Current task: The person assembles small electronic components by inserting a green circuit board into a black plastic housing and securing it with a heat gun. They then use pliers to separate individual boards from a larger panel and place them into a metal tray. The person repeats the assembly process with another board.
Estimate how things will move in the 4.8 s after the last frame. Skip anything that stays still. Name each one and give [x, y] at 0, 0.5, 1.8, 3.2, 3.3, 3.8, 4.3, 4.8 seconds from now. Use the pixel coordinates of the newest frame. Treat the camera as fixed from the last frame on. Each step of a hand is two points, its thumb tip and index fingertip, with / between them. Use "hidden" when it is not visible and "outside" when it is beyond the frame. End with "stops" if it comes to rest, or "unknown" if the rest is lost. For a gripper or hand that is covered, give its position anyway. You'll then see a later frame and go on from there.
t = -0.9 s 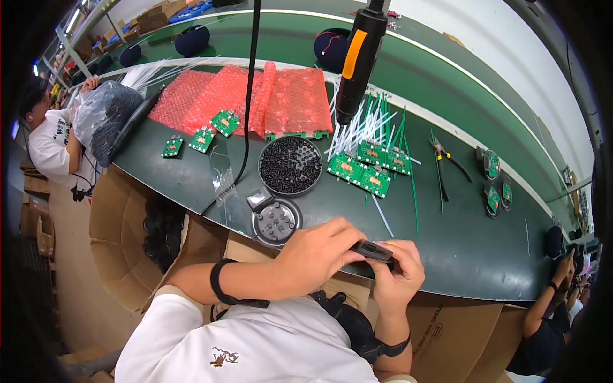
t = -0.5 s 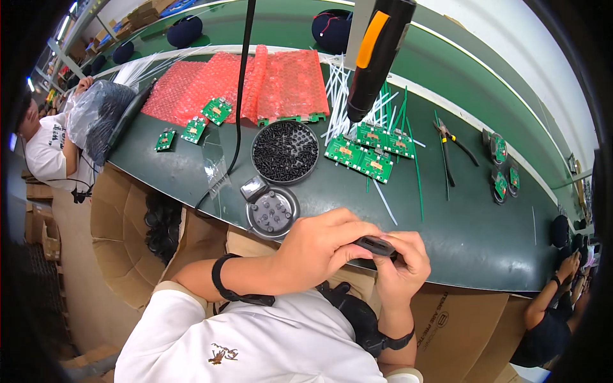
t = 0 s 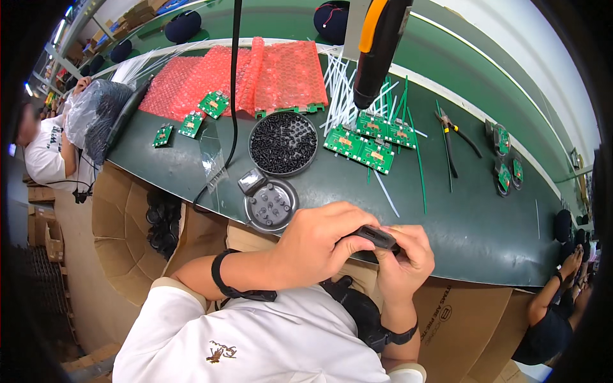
black round housing with green circuit board: [377, 237] [360, 233] [358, 224] [352, 231] stops
black and orange electric screwdriver: [380, 44] [380, 44] [380, 44] [447, 121] [469, 148] [472, 211] [467, 210] [465, 192]
left hand: [369, 244]/[371, 224] [341, 257]/[354, 239] [349, 265]/[358, 234] [285, 151]/[283, 142] [293, 165]/[295, 155] [348, 225]/[353, 207] [346, 223]/[354, 203] [356, 222]/[367, 197]
right hand: [370, 238]/[382, 230] [375, 258]/[366, 244] [389, 215]/[398, 199] [397, 135]/[403, 96] [417, 151]/[429, 123] [433, 188]/[449, 158] [416, 188]/[440, 160] [406, 165]/[431, 145]

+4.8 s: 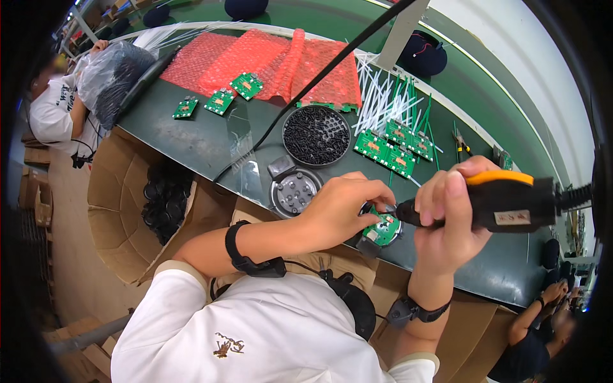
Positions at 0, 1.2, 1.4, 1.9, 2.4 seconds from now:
black and orange electric screwdriver: [481, 204] [470, 195] [470, 197] [458, 178] [439, 81]
right hand: [447, 173]/[465, 161] [428, 168]/[447, 157] [431, 165]/[445, 164] [409, 164]/[426, 159] [400, 215]/[407, 204]

